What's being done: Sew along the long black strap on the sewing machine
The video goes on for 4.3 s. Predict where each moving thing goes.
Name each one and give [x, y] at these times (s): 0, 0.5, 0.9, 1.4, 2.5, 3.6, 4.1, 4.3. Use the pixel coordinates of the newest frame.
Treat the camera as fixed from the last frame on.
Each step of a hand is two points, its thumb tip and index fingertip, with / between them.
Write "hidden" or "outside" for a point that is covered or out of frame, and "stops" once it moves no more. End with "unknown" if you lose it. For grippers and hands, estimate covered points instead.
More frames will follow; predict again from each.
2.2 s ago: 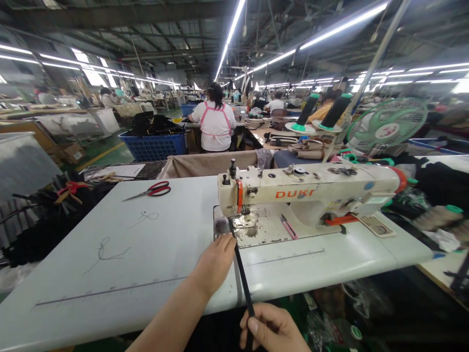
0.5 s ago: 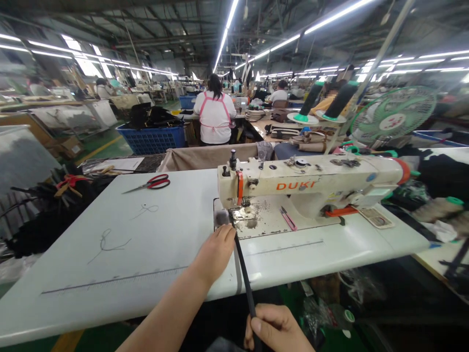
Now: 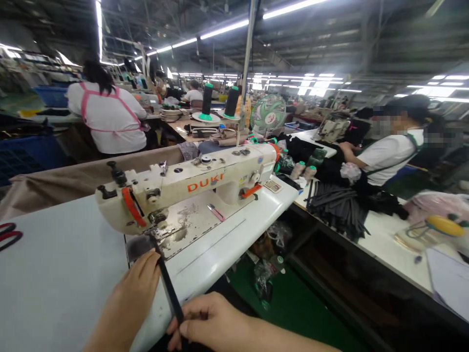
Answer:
left hand: [147, 278]/[165, 263] [156, 264]/[164, 251] [155, 263]/[163, 253] [156, 261]/[163, 247] [155, 263]/[162, 253] [158, 261]/[163, 247] [155, 263]/[164, 253] [155, 263]/[163, 254]
right hand: [176, 332]/[168, 341] [173, 338]/outside [178, 336]/outside [180, 332]/outside [177, 337]/outside [181, 332]/outside [172, 343]/outside [171, 325]/[175, 336]

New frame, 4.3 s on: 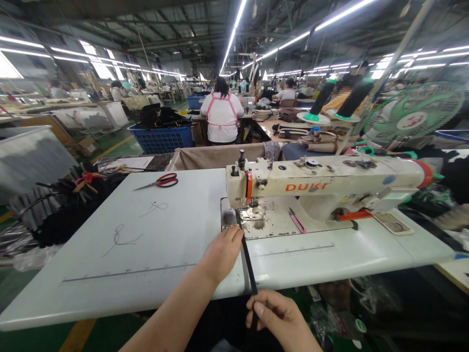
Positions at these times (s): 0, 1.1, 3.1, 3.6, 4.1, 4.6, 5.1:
right hand: [253, 301]/[248, 311] [258, 305]/[253, 331] [253, 303]/[251, 319] [256, 301]/[252, 326] [250, 318]/[252, 327] [253, 303]/[249, 321] [255, 306]/[251, 328]

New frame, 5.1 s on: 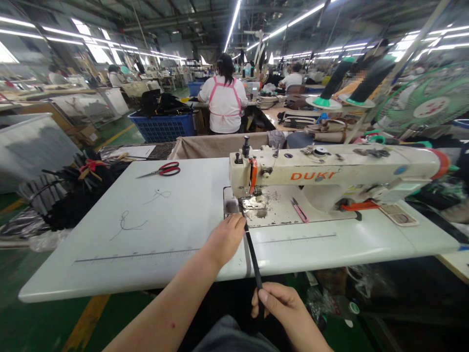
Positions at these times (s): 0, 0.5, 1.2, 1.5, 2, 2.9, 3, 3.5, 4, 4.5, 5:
right hand: [257, 288]/[252, 307] [257, 287]/[254, 311] [252, 295]/[252, 301] [255, 280]/[250, 292] [256, 287]/[253, 309] [258, 288]/[254, 308] [259, 290]/[255, 312] [254, 282]/[248, 287] [255, 290]/[251, 309] stops

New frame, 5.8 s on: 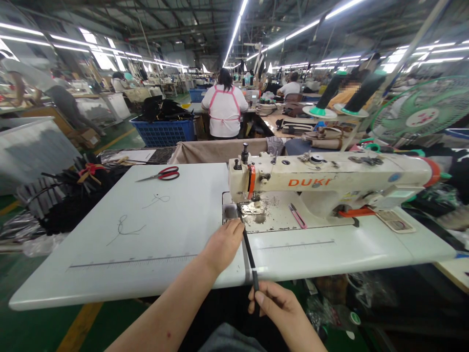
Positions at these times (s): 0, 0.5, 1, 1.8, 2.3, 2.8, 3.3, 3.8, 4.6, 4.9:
right hand: [253, 289]/[250, 303] [255, 294]/[251, 315] [255, 294]/[252, 316] [248, 299]/[251, 308] [253, 285]/[249, 300] [254, 288]/[249, 309] [255, 291]/[251, 311] [252, 304]/[250, 325] [252, 289]/[247, 305] [253, 292]/[249, 311]

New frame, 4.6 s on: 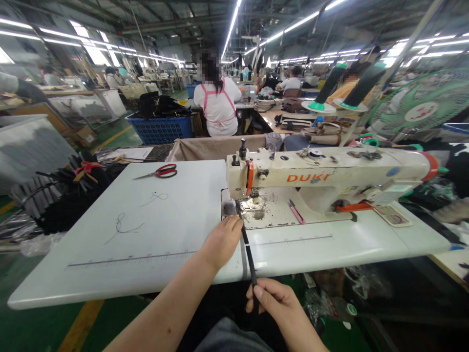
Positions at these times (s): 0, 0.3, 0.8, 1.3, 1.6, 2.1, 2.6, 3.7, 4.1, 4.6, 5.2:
right hand: [251, 284]/[247, 299] [252, 286]/[248, 305] [253, 284]/[251, 308] [253, 303]/[252, 314] [250, 287]/[245, 287] [253, 281]/[248, 296] [255, 280]/[251, 301] [250, 286]/[244, 289] [252, 290]/[249, 308] [254, 290]/[251, 311] [254, 291]/[251, 314]

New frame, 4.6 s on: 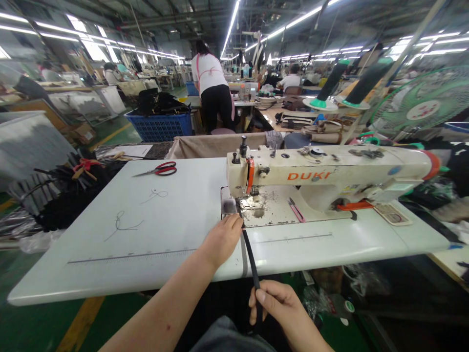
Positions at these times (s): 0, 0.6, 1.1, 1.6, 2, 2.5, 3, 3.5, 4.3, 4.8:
right hand: [254, 287]/[250, 308] [254, 288]/[250, 312] [249, 293]/[252, 299] [254, 283]/[250, 301] [253, 287]/[249, 307] [253, 285]/[249, 308] [252, 298]/[253, 314] [245, 277]/[247, 277] [251, 276]/[247, 293] [252, 279]/[250, 300]

